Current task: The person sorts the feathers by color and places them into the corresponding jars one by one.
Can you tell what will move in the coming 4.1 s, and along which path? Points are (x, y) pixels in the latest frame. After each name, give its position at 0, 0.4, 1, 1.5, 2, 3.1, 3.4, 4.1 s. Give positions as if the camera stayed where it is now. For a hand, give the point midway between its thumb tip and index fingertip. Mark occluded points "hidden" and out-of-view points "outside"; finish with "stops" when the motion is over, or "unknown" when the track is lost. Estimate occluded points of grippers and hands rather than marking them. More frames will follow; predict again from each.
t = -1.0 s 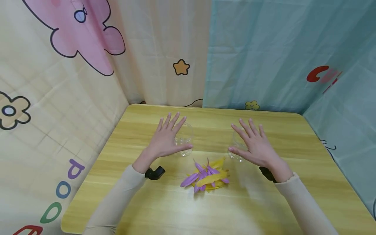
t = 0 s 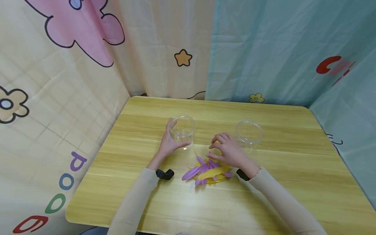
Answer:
purple feather: (214, 165) (213, 165) (213, 165) (214, 157) (201, 132) (185, 139) stops
right hand: (208, 154) (206, 163) (206, 160) (207, 147) (201, 120) (195, 119) (202, 137) (210, 160)

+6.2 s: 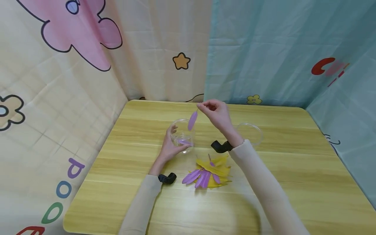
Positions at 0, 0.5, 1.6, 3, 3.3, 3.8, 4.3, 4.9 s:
purple feather: (193, 120) (186, 125) hidden hidden hidden hidden hidden hidden
purple feather: (216, 176) (216, 176) (216, 175) (219, 171) (215, 165) (209, 151) (200, 134) (188, 125)
yellow feather: (212, 168) (212, 168) (212, 168) (217, 164) (220, 163) hidden hidden hidden
right hand: (197, 107) (188, 113) (210, 152) (211, 155) (207, 150) (207, 135) (202, 119) (192, 111)

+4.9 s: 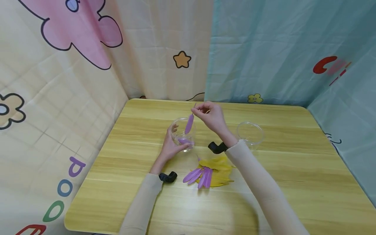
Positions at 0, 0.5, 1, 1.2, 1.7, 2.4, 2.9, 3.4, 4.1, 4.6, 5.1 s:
purple feather: (189, 124) (187, 136) stops
purple feather: hidden hidden hidden hidden hidden hidden hidden (203, 168) (201, 163) (201, 143) (196, 119)
right hand: (193, 111) (191, 121) (201, 143) (202, 150) (200, 159) (198, 162) (196, 163) (193, 163) (196, 157) (197, 130) (199, 109)

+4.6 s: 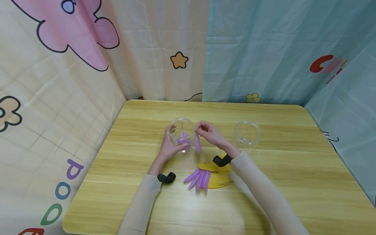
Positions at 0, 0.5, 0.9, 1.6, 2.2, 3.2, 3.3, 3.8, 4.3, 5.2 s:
purple feather: (198, 144) (193, 120) (188, 124) hidden hidden hidden hidden hidden hidden hidden
purple feather: hidden hidden hidden hidden (206, 178) (216, 176) (216, 175) (211, 156) (208, 133) (185, 122)
right hand: (194, 131) (196, 110) (190, 113) (209, 155) (210, 166) (207, 162) (208, 159) (210, 139) (213, 120) (190, 109)

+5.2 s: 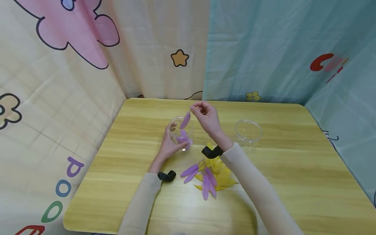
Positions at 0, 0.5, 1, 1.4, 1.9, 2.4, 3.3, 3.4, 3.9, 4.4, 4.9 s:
purple feather: (186, 121) (183, 136) hidden hidden hidden hidden hidden hidden hidden hidden hidden
purple feather: (206, 187) (206, 187) (206, 187) (206, 187) (205, 186) (202, 168) (188, 125) (186, 126) (184, 137) hidden hidden
right hand: (191, 107) (188, 115) (200, 143) (205, 164) (205, 167) (208, 151) (198, 114) (194, 115) (190, 120) (200, 146) (202, 168)

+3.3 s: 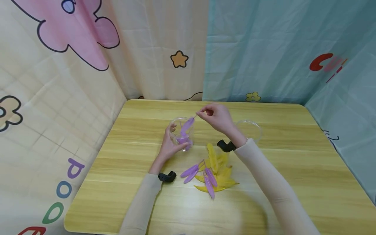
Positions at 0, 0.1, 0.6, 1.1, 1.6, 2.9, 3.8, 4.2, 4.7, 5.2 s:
purple feather: (187, 125) (186, 127) (183, 138) hidden hidden hidden hidden hidden hidden hidden
purple feather: (210, 187) (210, 187) (210, 187) (210, 187) (209, 185) (200, 163) (183, 128) (183, 138) hidden hidden
right hand: (197, 115) (194, 116) (189, 120) (200, 147) (202, 169) (200, 147) (186, 118) (194, 126) (205, 158) (206, 167)

